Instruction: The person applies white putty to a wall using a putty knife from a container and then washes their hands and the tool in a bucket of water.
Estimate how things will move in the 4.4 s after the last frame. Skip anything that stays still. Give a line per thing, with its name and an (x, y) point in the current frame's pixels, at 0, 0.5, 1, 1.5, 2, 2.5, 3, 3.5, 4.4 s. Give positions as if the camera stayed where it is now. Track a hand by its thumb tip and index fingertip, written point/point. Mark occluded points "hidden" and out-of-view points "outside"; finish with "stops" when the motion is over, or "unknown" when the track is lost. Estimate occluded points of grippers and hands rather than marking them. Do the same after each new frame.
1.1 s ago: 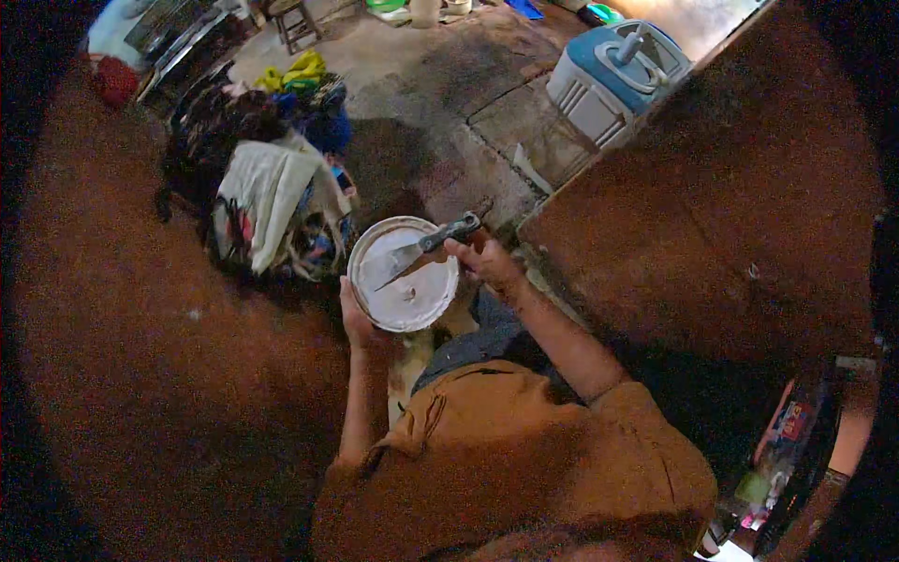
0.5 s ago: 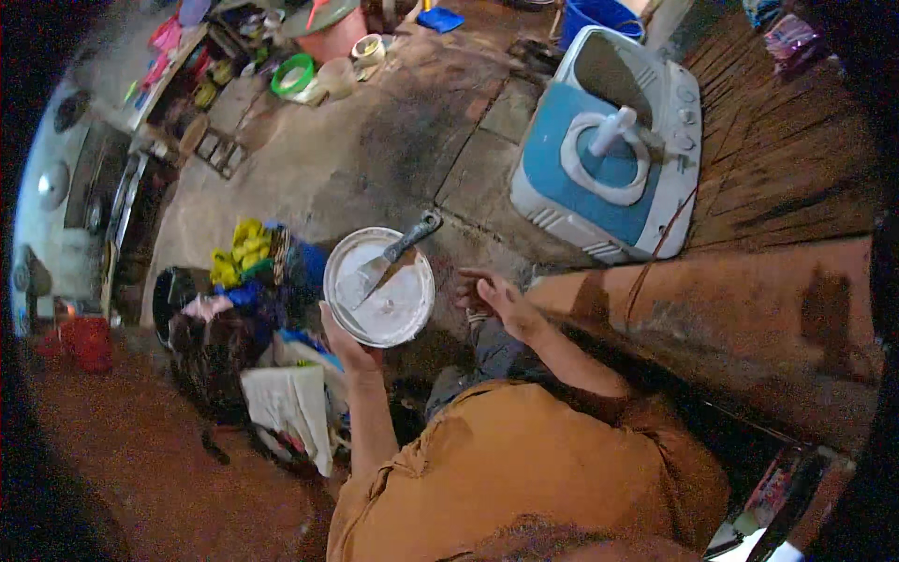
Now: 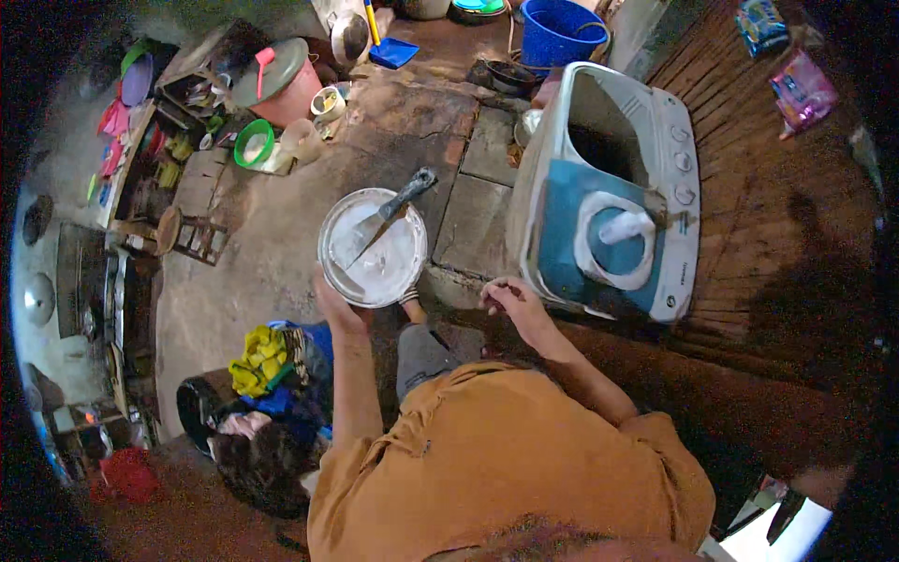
white putty container: (372, 249) (380, 244) (390, 247) (392, 262) (386, 272) (400, 262) (420, 250) (418, 246) (388, 232)
putty knife with dark handle: (385, 214) (396, 223) (411, 229) (425, 251) (420, 270) (428, 260) (442, 249) (438, 247) (414, 244)
left hand: (315, 261)/(340, 243) (337, 242)/(361, 231) (348, 241)/(371, 226) (351, 243)/(377, 234) (352, 241)/(382, 238) (369, 237)/(394, 236) (395, 220)/(420, 227) (400, 216)/(422, 223) (372, 192)/(395, 207)
right hand: (492, 288)/(487, 293) (488, 296)/(484, 296) (504, 312)/(500, 310) (482, 365)/(480, 361) (481, 410)/(483, 395) (515, 398)/(515, 387) (527, 387)/(526, 385) (517, 395)/(513, 393) (382, 273)/(377, 262)

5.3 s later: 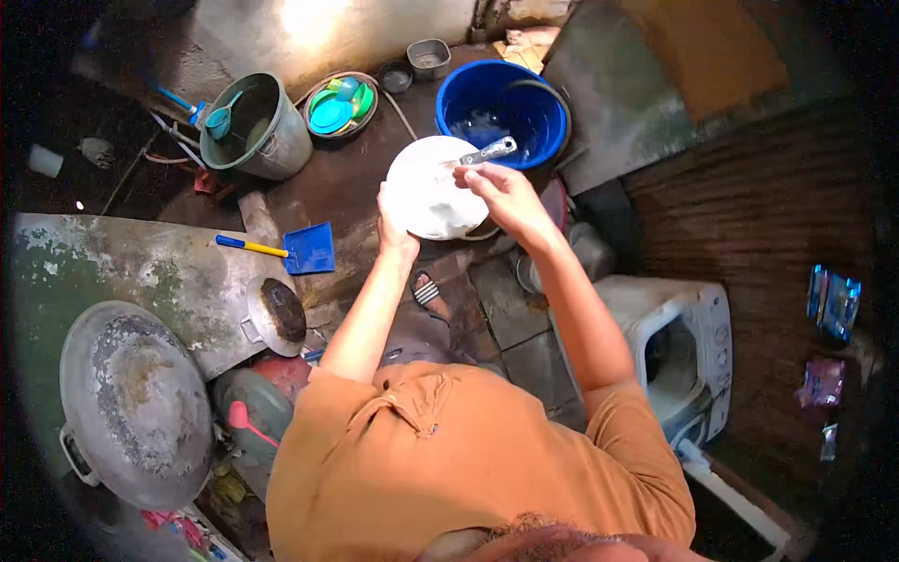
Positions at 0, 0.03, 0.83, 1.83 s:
white putty container: (438, 188) (441, 196) (585, 443) (654, 529)
putty knife with dark handle: (475, 157) (478, 166) (609, 443) (660, 535)
left hand: (383, 181)/(410, 169) (386, 189)/(413, 176) (592, 429)/(599, 424) (672, 518)/(670, 516)
right hand: (470, 172)/(459, 170) (477, 184)/(466, 179) (503, 502)/(504, 502) (463, 536)/(460, 535)

